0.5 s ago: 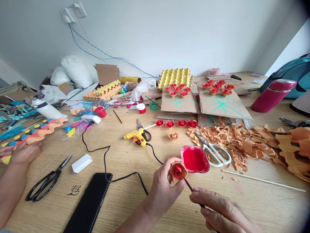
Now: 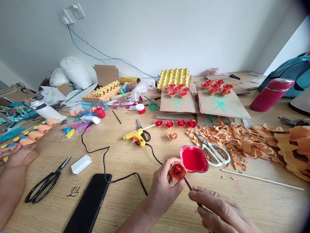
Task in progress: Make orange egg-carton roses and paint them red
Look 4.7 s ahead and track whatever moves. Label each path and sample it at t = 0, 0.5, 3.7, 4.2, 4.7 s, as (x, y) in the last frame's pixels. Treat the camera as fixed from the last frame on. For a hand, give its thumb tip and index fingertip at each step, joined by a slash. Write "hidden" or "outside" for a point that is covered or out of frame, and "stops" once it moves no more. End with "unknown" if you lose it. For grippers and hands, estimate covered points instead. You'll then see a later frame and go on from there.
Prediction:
long dark paintbrush: hidden (213, 197) hidden (211, 202) (224, 199)

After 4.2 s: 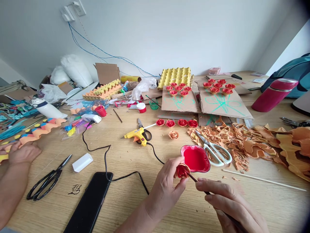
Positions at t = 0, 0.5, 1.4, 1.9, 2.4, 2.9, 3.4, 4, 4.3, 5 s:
orange egg-carton rose with red paint: (182, 171) (182, 171) (172, 163) (170, 161) (170, 161) (170, 161) (174, 164) (181, 169) stops
long dark paintbrush: (214, 202) (226, 199) (246, 194) (241, 172) (243, 172) (242, 171) (236, 184) (226, 192) (227, 192) (237, 192)
left hand: (182, 177)/(187, 160) (181, 175)/(186, 163) (177, 168)/(173, 156) (179, 166)/(171, 154) (180, 167)/(172, 154) (179, 167)/(172, 153) (176, 172)/(174, 155) (179, 177)/(185, 160) (180, 178)/(185, 160) (182, 179)/(187, 163)

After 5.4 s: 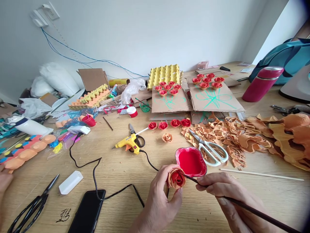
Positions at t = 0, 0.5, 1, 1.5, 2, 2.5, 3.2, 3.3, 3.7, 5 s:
orange egg-carton rose with red paint: (177, 179) (176, 178) (177, 180) (175, 177) (176, 177) (175, 177) (170, 172) (170, 172) (168, 171) (175, 176)
long dark paintbrush: (237, 203) (238, 204) (240, 204) (241, 205) (246, 200) (248, 196) (255, 184) (255, 183) (254, 179) (245, 191)
left hand: (178, 187)/(181, 168) (176, 186)/(181, 169) (179, 187)/(182, 170) (177, 186)/(179, 168) (178, 186)/(179, 169) (177, 186)/(178, 168) (173, 181)/(171, 163) (172, 180)/(170, 162) (177, 180)/(169, 161) (180, 185)/(180, 169)
right hand: (215, 197)/(203, 195) (214, 198)/(204, 193) (213, 196)/(203, 195) (218, 201)/(209, 197) (221, 195)/(211, 191) (218, 189)/(209, 185) (213, 179)/(206, 178) (213, 178)/(206, 178) (213, 177)/(208, 178) (219, 188)/(210, 186)

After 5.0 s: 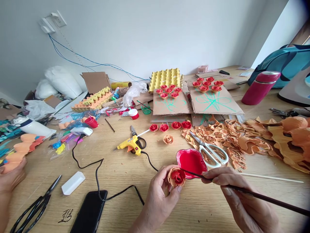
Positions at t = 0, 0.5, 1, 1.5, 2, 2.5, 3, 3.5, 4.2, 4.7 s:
orange egg-carton rose with red paint: (177, 177) (177, 177) (177, 177) (170, 172) (168, 173) (167, 175) (172, 178) (174, 181) (173, 179) (169, 173)
long dark paintbrush: (245, 191) (246, 193) (247, 194) (248, 193) (252, 181) (246, 174) (245, 191) (246, 197) (243, 198) (247, 184)
left hand: (181, 185)/(181, 170) (182, 185)/(182, 171) (182, 185)/(181, 171) (178, 178)/(171, 164) (178, 180)/(169, 165) (179, 182)/(169, 166) (182, 187)/(175, 172) (187, 191)/(179, 175) (187, 188)/(178, 174) (181, 184)/(172, 165)
right hand: (219, 189)/(210, 186) (219, 190)/(210, 186) (221, 190)/(212, 187) (224, 188)/(213, 184) (217, 181)/(209, 174) (212, 177)/(205, 173) (221, 186)/(212, 183) (217, 192)/(208, 186) (218, 197)/(208, 191) (219, 181)/(209, 177)

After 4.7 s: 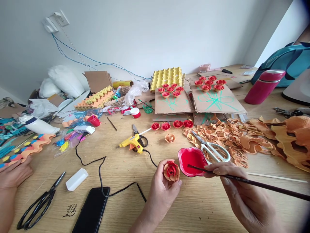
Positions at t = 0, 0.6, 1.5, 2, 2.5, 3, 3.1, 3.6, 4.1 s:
orange egg-carton rose with red paint: (171, 171) (170, 174) (177, 180) (177, 181) (177, 180) (175, 179) stops
long dark paintbrush: (249, 182) (254, 180) (216, 206) (220, 208) (219, 207) (219, 206) (215, 206) (212, 207) (211, 206)
left hand: (183, 182)/(174, 163) (182, 182)/(173, 165) (182, 186)/(181, 176) (182, 187)/(181, 177) (182, 186)/(181, 178) (181, 184)/(179, 175) stops
right hand: (221, 179)/(211, 175) (213, 178)/(206, 174) (211, 209)/(200, 207) (211, 205)/(200, 203) (213, 207)/(201, 205) (214, 212)/(202, 205) (213, 209)/(200, 204) (212, 215)/(200, 206) (213, 215)/(200, 206)

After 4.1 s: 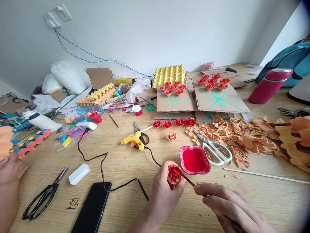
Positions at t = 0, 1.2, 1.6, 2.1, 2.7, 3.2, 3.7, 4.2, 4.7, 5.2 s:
long dark paintbrush: (212, 203) (250, 188) (247, 183) (234, 200) (228, 201) (228, 202) (229, 200) (235, 199) stops
left hand: (180, 180)/(179, 172) (178, 178)/(174, 167) (180, 180)/(177, 168) (182, 183)/(181, 172) (182, 184)/(183, 173) (181, 185)/(183, 174) (184, 185)/(182, 173) (186, 181)/(178, 169) (189, 180)/(178, 168) (190, 181)/(179, 169)
right hand: (214, 212)/(201, 203) (212, 182)/(205, 176) (222, 179)/(212, 175) (215, 194)/(203, 191) (212, 201)/(202, 195) (212, 202)/(202, 195) (216, 201)/(206, 195) (219, 201)/(209, 196) (217, 204)/(207, 198) (218, 201)/(207, 197)

